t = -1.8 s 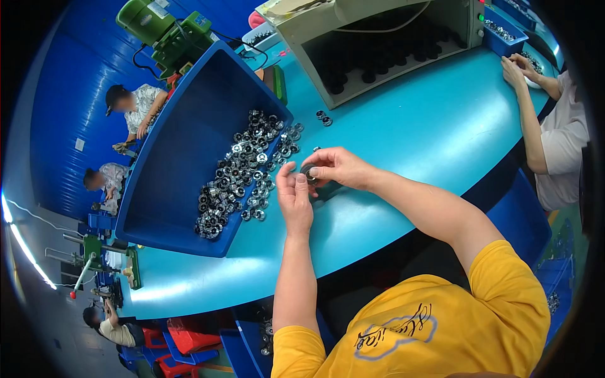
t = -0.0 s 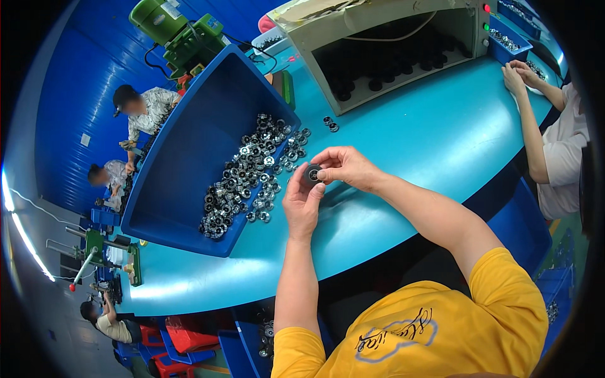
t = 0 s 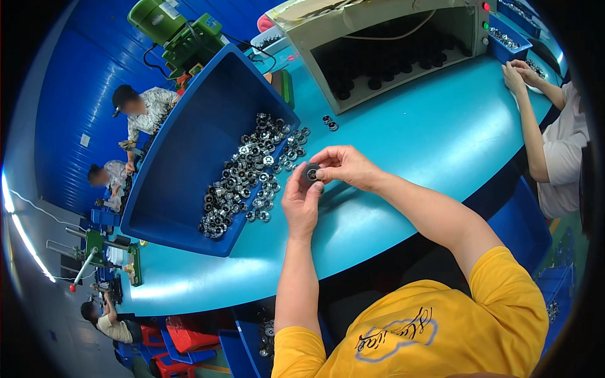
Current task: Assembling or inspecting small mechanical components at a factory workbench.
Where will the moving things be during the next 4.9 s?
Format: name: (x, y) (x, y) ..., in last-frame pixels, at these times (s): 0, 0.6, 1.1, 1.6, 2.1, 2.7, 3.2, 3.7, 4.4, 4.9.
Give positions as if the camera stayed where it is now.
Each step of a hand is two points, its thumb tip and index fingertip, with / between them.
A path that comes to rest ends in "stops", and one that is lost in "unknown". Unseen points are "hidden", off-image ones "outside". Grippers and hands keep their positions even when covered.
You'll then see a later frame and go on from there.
black rubber wheel with metal hub: (312, 174) (309, 173) (312, 179) (310, 184) (314, 182) (317, 187) (319, 181) (311, 179) (302, 181) (276, 250)
left hand: (317, 183)/(306, 165) (303, 179)/(307, 165) (290, 176)/(327, 173) (295, 178)/(307, 181) (300, 178)/(310, 179) (309, 181)/(311, 175) (327, 188)/(317, 169) (323, 185)/(307, 170) (319, 184)/(296, 174) (295, 247)/(270, 244)
right hand: (316, 176)/(311, 165) (317, 170)/(309, 161) (317, 178)/(307, 167) (314, 182)/(308, 174) (314, 181)/(310, 176) (318, 178)/(310, 172) (320, 170)/(311, 166) (315, 167)/(306, 169) (320, 172)/(312, 164) (327, 153)/(325, 152)

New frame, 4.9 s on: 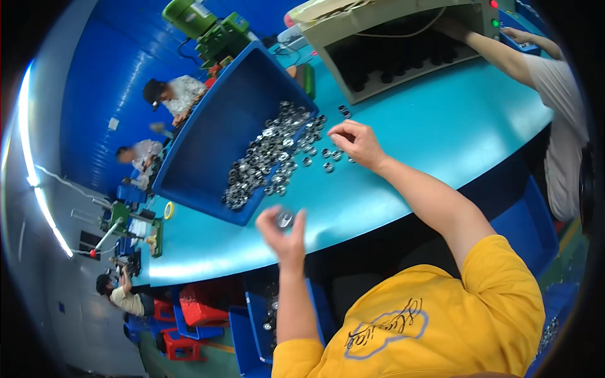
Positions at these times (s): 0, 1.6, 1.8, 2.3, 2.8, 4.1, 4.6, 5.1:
black rubber ring: hidden hidden (354, 103) (320, 149) stops
left hand: (301, 218)/(280, 214) (349, 164)/(349, 162) (339, 159)/(337, 152) (321, 157)/(321, 155) (315, 159)/(318, 157) (310, 155)/(317, 155) (313, 157)/(319, 157) (315, 158)/(320, 156)
right hand: (334, 137)/(333, 136) (366, 84)/(365, 78) (352, 105)/(356, 110) (320, 149)/(323, 154) (322, 160)/(326, 156) (323, 150)/(322, 148) (326, 167)/(328, 159) (322, 159)/(325, 158)

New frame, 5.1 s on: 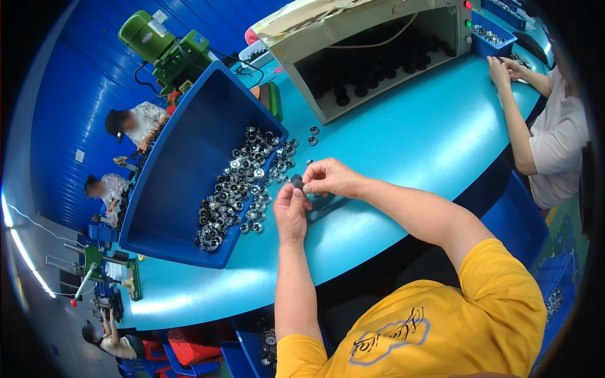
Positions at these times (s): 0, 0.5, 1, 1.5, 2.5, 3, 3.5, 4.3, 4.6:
black rubber ring: (298, 183) (284, 187) (293, 187) (295, 184) stops
silver metal hub: hidden (313, 172) (302, 186) (303, 186) (298, 189) (300, 187) stops
left hand: (294, 189)/(299, 186) (271, 190)/(282, 184) (284, 189)/(286, 180) (289, 187)/(295, 177) (294, 187)/(294, 176) (297, 186)/(295, 176) (311, 190)/(296, 171) (291, 187)/(295, 181) (285, 187)/(297, 179)
right hand: (302, 190)/(305, 187) (317, 179)/(310, 169) (304, 195)/(301, 180) (304, 195)/(304, 183) (302, 194)/(295, 177) (304, 191)/(299, 179) (303, 183)/(301, 181) (305, 177)/(297, 172) (304, 184)/(298, 180)

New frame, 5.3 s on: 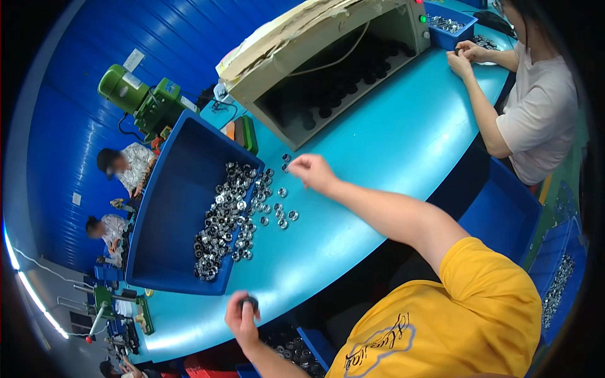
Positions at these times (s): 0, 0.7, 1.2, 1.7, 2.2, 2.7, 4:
black rubber ring: hidden (311, 123) (297, 148) (273, 201) (275, 210) stops
left hand: (247, 301)/(247, 293) (313, 234)/(313, 224) (294, 214)/(294, 209) (277, 209)/(276, 206) (274, 217)/(275, 216) stops
right hand: (291, 169)/(292, 170) (314, 130)/(310, 124) (302, 153)/(304, 149) (272, 203)/(278, 205) (278, 218)/(283, 213) (279, 223)/(280, 215) (282, 222)/(284, 214)

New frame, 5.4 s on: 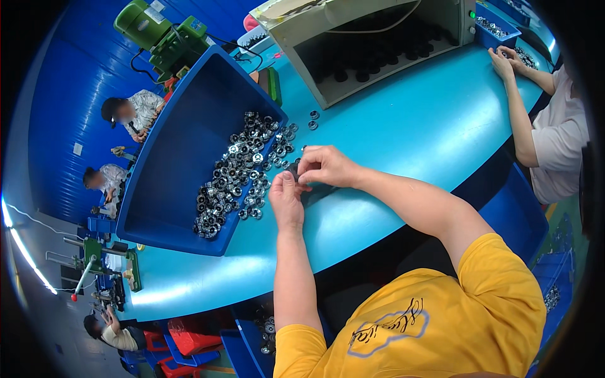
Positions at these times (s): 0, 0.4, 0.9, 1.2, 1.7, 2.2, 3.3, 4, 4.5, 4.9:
black rubber ring: (293, 172) (281, 174) (293, 172) (293, 172) (292, 175) (290, 179) (299, 170) (303, 175) stops
silver metal hub: hidden (308, 167) (300, 172) (298, 174) (294, 177) (293, 181) (300, 170) hidden hidden hidden
left hand: (284, 173)/(295, 175) (272, 176)/(279, 173) (283, 174)/(287, 166) (285, 174)/(292, 164) (292, 175)/(291, 166) (289, 176)/(289, 170) (309, 176)/(294, 159) (313, 181)/(303, 162) stops
right hand: (304, 180)/(305, 175) (311, 175)/(308, 165) (300, 168)/(297, 169) (305, 174)/(303, 169) (303, 183)/(297, 168) (299, 187)/(296, 176) (300, 168)/(301, 166) stops

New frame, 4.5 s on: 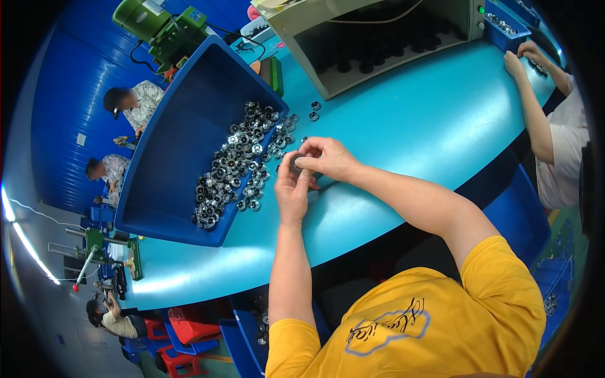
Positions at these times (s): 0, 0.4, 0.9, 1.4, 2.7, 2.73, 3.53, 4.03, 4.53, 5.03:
black rubber ring: (298, 163) (302, 166) (297, 167) (294, 171) (288, 183) (285, 190) (271, 330) hidden hidden hidden
silver metal hub: hidden hidden (298, 168) hidden (288, 182) (285, 189) (271, 326) hidden hidden hidden
black rubber ring: hidden hidden hidden hidden hidden hidden hidden (358, 60) (302, 147) (298, 163)
left hand: (311, 169)/(299, 153) (310, 170)/(299, 154) (300, 167)/(297, 153) (296, 166)/(295, 158) (302, 185)/(285, 174) (300, 190)/(283, 180) (271, 318)/(264, 315) (318, 217)/(316, 212) (306, 161)/(306, 153) (296, 170)/(301, 168)
right hand: (301, 166)/(305, 161) (301, 161)/(302, 160) (301, 155)/(301, 159) (298, 159)/(301, 161) (301, 142)/(298, 144) (301, 142)/(299, 145) (330, 110)/(331, 108) (359, 73)/(353, 68) (306, 153)/(312, 156) (302, 169)/(307, 168)

